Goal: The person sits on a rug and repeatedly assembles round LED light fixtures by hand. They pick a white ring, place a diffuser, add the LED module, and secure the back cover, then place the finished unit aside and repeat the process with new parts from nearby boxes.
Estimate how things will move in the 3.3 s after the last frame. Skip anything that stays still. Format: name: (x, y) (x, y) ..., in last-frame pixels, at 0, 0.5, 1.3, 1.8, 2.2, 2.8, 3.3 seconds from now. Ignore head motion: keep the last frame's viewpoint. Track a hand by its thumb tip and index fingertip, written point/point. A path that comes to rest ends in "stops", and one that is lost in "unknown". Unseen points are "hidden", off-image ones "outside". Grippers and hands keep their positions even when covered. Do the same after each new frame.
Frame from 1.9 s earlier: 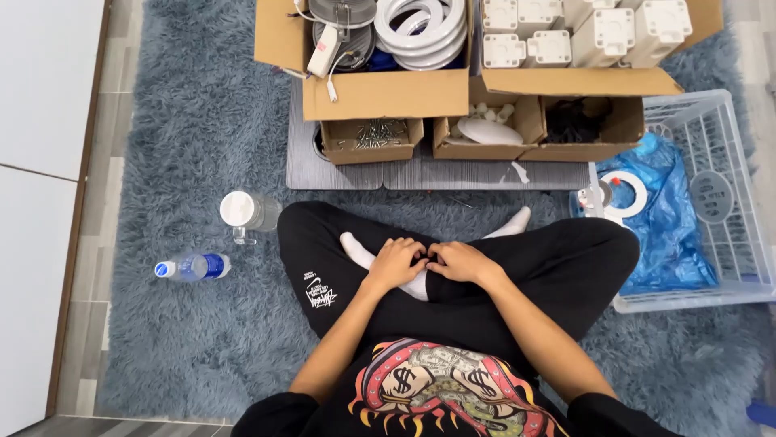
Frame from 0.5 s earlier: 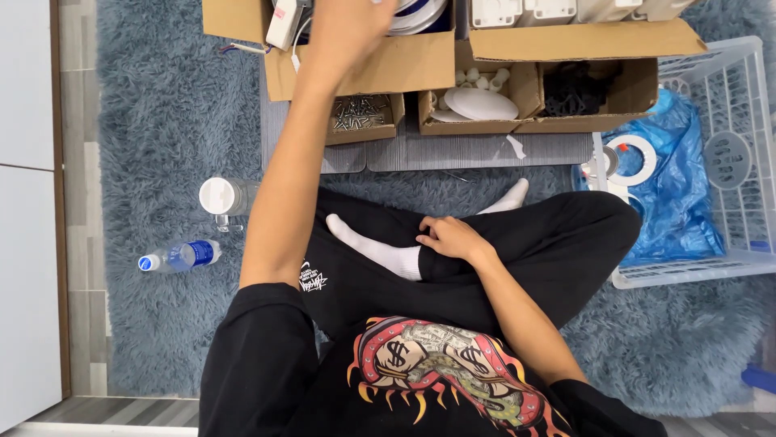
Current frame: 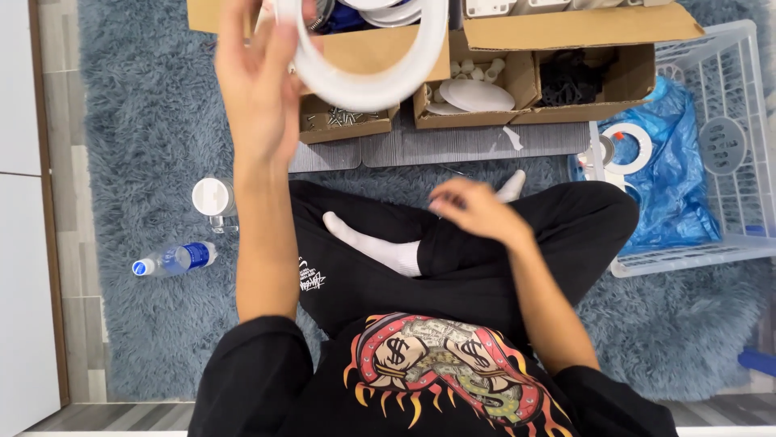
white plastic ring: (366, 30) (417, 175) (424, 168) stops
frosted diffuser disc: (477, 96) (477, 96) (469, 90) (474, 95) (483, 94) (422, 166) (416, 169)
left hand: (295, 24)/outside (379, 183)/(376, 166) (390, 180)/(386, 165) (393, 186)/(387, 166) (393, 186)/(383, 162) (391, 184)/(376, 156) (391, 186)/(377, 159)
right hand: (435, 206)/(432, 198) (450, 111)/(449, 94) (473, 92)/(466, 78) (496, 79)/(481, 77) (521, 91)/(519, 94) (444, 159)/(449, 145) (433, 161)/(440, 144)

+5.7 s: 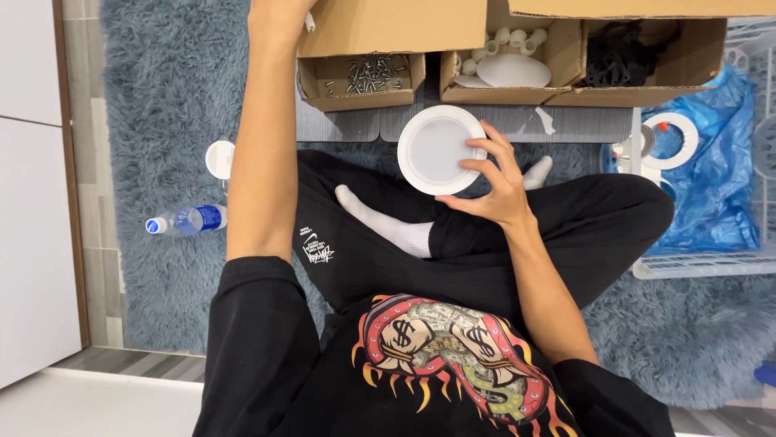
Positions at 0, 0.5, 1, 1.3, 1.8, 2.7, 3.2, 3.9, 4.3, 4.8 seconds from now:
white plastic ring: (443, 149) (461, 102) (464, 43) (466, 46) (462, 49) stops
frosted diffuser disc: (441, 149) (461, 102) (464, 42) (466, 45) (462, 48) (462, 48) hidden hidden hidden hidden
grey LED module with wired driver: hidden hidden hidden (108, 110) (340, 188) (458, 135) (460, 55) (465, 40) stops
right hand: (436, 194)/(461, 167) (457, 161)/(493, 122) (444, 101)/(486, 65) (442, 109)/(488, 61) (447, 164)/(475, 123) (492, 161)/(507, 121) (495, 64)/(501, 59) (497, 45)/(516, 52) (495, 46)/(522, 43) (492, 48)/(516, 50)

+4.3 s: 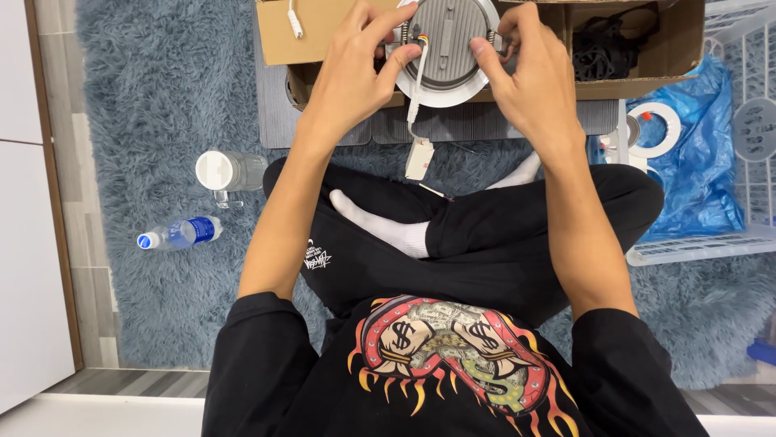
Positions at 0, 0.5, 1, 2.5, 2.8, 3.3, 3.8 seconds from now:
white plastic ring: (446, 51) (445, 53) (452, 51) (469, 179) (462, 179) (465, 195) (508, 207)
grey LED module with wired driver: (447, 39) (446, 41) (453, 48) (450, 193) (445, 193) (444, 203) (472, 208)
left hand: (413, 47)/(415, 8) (414, 49)/(410, 11) (464, 85)/outside (472, 241)/(449, 153) (465, 233)/(445, 154) (456, 230)/(446, 165) (475, 239)/(470, 168)
right hand: (478, 42)/(504, 39) (475, 45)/(499, 45) (475, 43)/(499, 40) (468, 259)/(481, 134) (466, 242)/(468, 130) (460, 244)/(469, 145) (509, 263)/(498, 145)

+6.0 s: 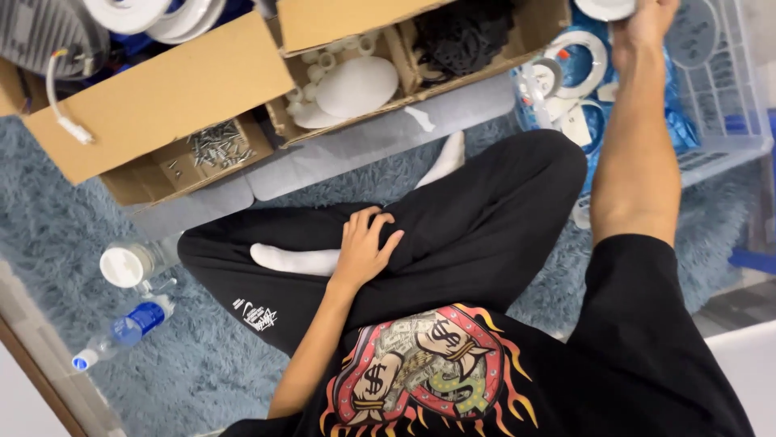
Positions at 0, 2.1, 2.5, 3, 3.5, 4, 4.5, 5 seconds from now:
white plastic ring: (126, 6) hidden (352, 193) (348, 190) (342, 191) (331, 210) (320, 216) (240, 107)
left hand: (400, 234)/(392, 222) (391, 249)/(389, 233) (363, 262)/(356, 239) (101, 179)/(68, 164) (184, 128)/(112, 102) (284, 248)/(277, 217) (264, 268)/(253, 230) (166, 163)/(149, 111)

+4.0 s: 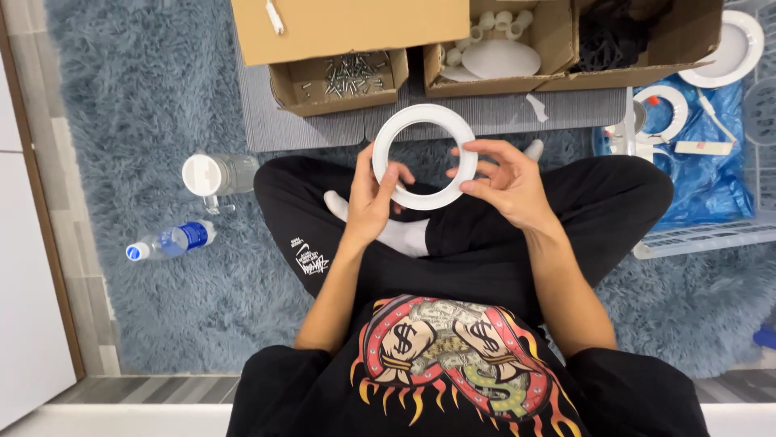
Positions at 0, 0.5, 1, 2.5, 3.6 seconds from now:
white plastic ring: (424, 157) (418, 157) (407, 24) (420, 26) (422, 23)
frosted diffuser disc: (501, 59) (501, 59) (485, 52) (482, 61) (441, 54)
left hand: (388, 167)/(385, 142) (384, 168)/(378, 136) (377, 27)/outside (407, 100)/(397, 76) (468, 102)/(442, 35)
right hand: (459, 189)/(465, 145) (475, 69)/(484, 60) (462, 76)/(483, 47) (521, 38)/(510, 29) (487, 62)/(496, 41)

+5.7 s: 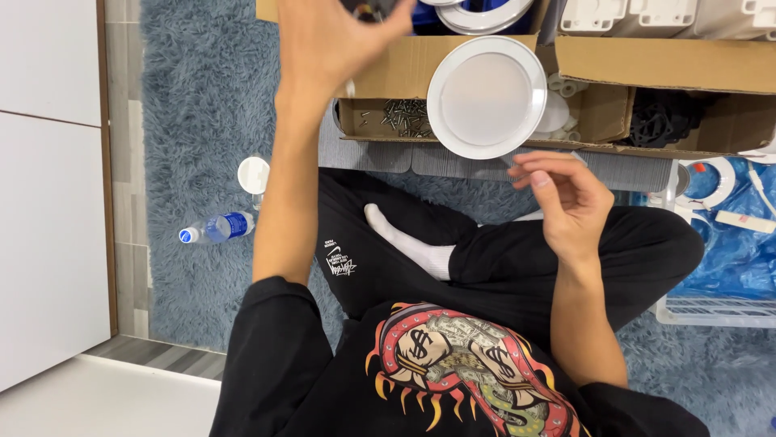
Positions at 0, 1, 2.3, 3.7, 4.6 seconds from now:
white plastic ring: (486, 97) (486, 97) (486, 97) (489, 96) (512, 196)
grey LED module with short cable: hidden (496, 107) (491, 97) (489, 99) (485, 193)
right hand: (534, 171)/(527, 169) (533, 141)/(561, 104) (529, 112)/(537, 81) (523, 112)/(530, 89) (491, 263)/(528, 151)

